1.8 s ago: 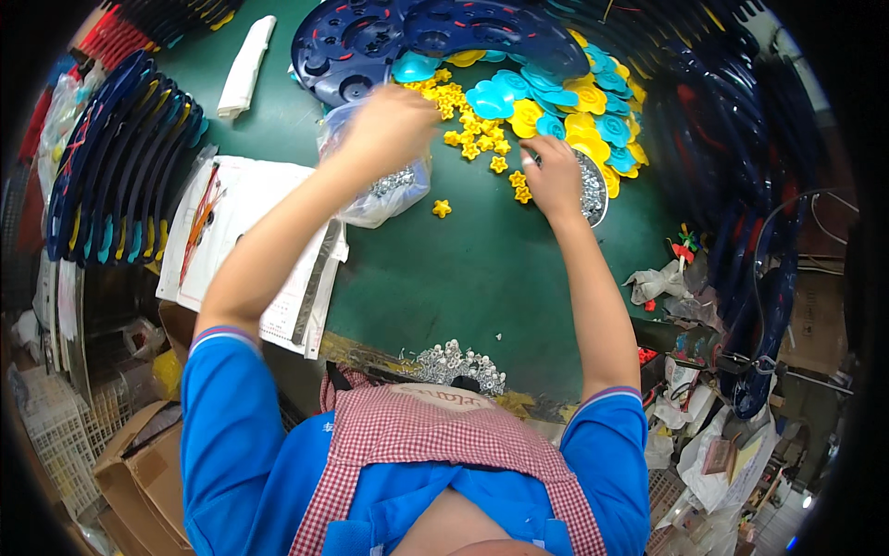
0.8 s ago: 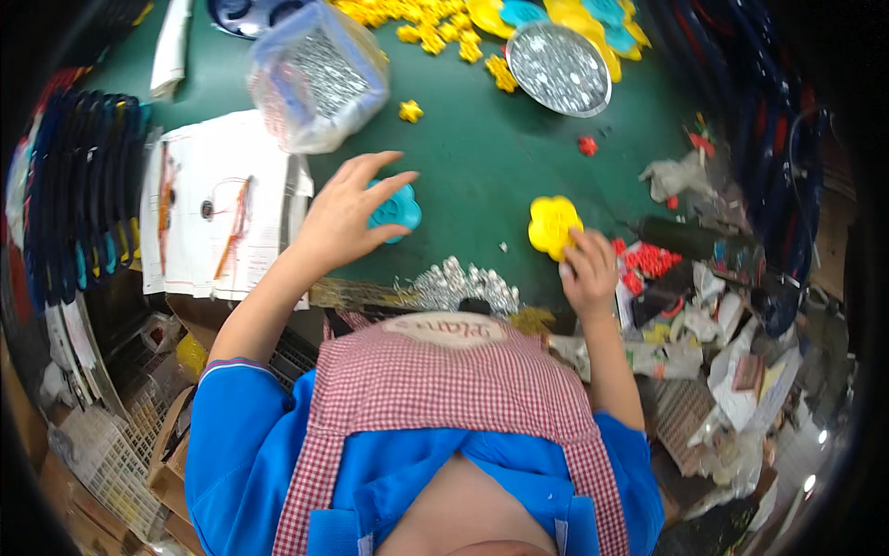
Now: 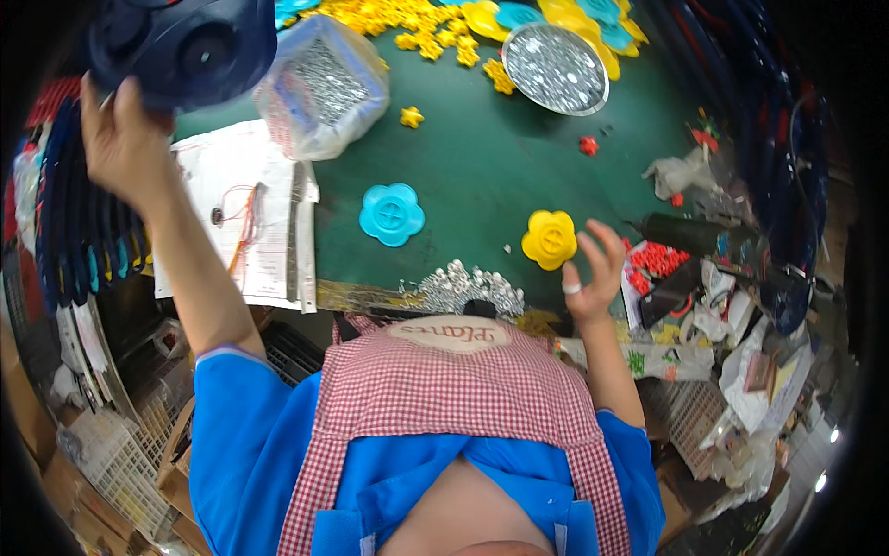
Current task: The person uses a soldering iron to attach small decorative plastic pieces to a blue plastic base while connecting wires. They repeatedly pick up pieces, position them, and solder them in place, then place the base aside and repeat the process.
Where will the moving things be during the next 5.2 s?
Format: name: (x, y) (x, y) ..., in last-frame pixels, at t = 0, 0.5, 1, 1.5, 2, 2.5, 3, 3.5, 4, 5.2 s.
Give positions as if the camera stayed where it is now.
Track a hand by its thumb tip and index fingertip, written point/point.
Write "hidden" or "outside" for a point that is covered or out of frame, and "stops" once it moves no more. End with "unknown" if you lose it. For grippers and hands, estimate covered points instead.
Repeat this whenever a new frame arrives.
navy blue plastic base: (187, 35) (476, 159) (477, 174) (493, 187) (487, 186) stops
small red star: (589, 145) (589, 145) (589, 145) (589, 145) (589, 145) (589, 145) (505, 214) (498, 216) stops
left hand: (135, 77)/(115, 64) (310, 158)/(315, 118) (347, 192)/(327, 141) (370, 189)/(361, 162) (365, 194)/(353, 169) (461, 54)/(463, 50) (470, 222)/(482, 204) (472, 223)/(471, 202) (446, 292)/(453, 283) (466, 204)/(464, 198)
right hand: (569, 260)/(581, 226) (618, 254)/(627, 184) (565, 233)/(590, 198) (586, 241)/(609, 212) (583, 240)/(611, 206) (600, 129)/(599, 120) (517, 219)/(517, 205) (504, 228)/(507, 216) (498, 280)/(495, 274) (507, 218)/(510, 212)

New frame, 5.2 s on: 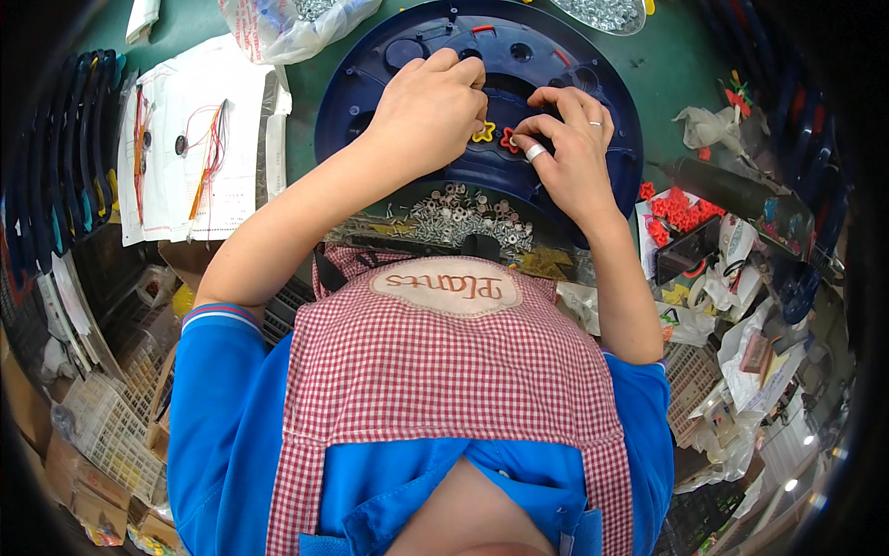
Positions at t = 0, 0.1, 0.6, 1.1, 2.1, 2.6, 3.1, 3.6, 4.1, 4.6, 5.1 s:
orange circuit board with wires: (208, 167) (208, 167) (208, 167) (208, 167) (108, 180) (221, 76) (369, 89) (451, 165) (481, 150) (488, 145) (489, 146)
dark electric screwdriver: (743, 200) (743, 200) (743, 200) (743, 200) (759, 200) (719, 247) (660, 229) (661, 251) (695, 242) (700, 227) (700, 233)
left hand: (474, 119)/(472, 113) (473, 117)/(470, 114) (474, 119)/(471, 113) (386, 182)/(384, 169) (44, 205)/(41, 191) (125, 59)/(140, 38) (404, 94)/(412, 78) (469, 197)/(477, 184) (496, 181)/(500, 165) (496, 178)/(508, 163) (500, 178)/(512, 165)
right hand: (522, 140)/(524, 134) (521, 140)/(525, 133) (522, 139)/(526, 132) (529, 140)/(533, 132) (745, 206)/(756, 177) (694, 295)/(704, 149) (600, 266)/(614, 125) (632, 295)/(637, 146) (700, 306)/(712, 134) (711, 297)/(713, 124) (719, 311)/(731, 138)

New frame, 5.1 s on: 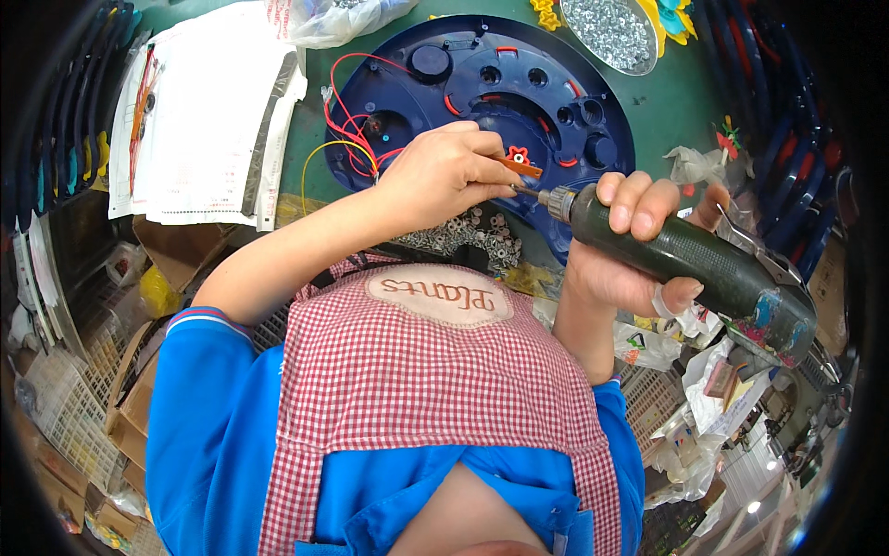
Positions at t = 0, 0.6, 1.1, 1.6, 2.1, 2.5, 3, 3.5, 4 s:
orange circuit board with wires: (493, 161) (515, 156) (513, 158) (507, 155) (505, 152) (499, 153) (493, 148) (481, 144) (481, 144)
dark electric screwdriver: (686, 261) (697, 258) (679, 238) (655, 249) (687, 261) (683, 235) (667, 204) (644, 288) (664, 280)
left hand: (501, 193)/(514, 181) (523, 163)/(528, 151) (519, 166)/(523, 155) (524, 160)/(556, 119) (495, 212)/(499, 194) (472, 155)/(473, 143) (475, 156)/(478, 141) (466, 237)/(472, 219) (480, 235)/(485, 219)
right hand: (701, 329)/(724, 182) (686, 268)/(711, 172) (633, 229)/(669, 141) (632, 270)/(637, 141) (696, 335)/(705, 168) (654, 259)/(673, 122) (622, 232)/(649, 102) (635, 357)/(654, 200) (673, 372)/(694, 181)

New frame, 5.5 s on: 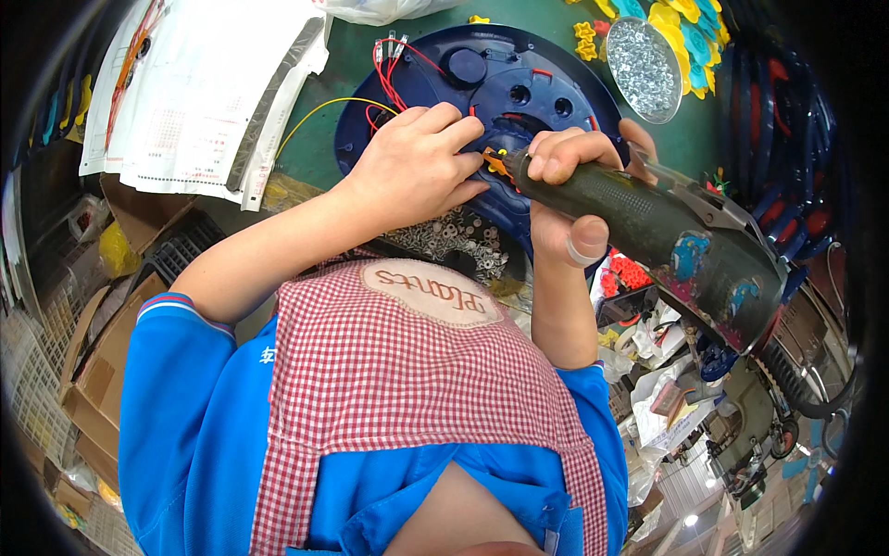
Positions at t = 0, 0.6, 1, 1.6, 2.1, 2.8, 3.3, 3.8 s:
dark electric screwdriver: (650, 234) (676, 222) (681, 211) (658, 251) (657, 252) (662, 246) (646, 216) (557, 170)
left hand: (469, 186)/(469, 160) outside outside (437, 154)/(457, 123) (438, 154)/(455, 121) (436, 161)/(462, 111) (405, 174)/(403, 136) (402, 178)/(385, 147)
right hand: (589, 240)/(625, 111) (661, 240)/(679, 111) (656, 219)/(674, 85) (647, 333)/(687, 130) (653, 344)/(694, 133) (661, 328)/(695, 140) (616, 270)/(638, 82) (450, 190)/(491, 56)

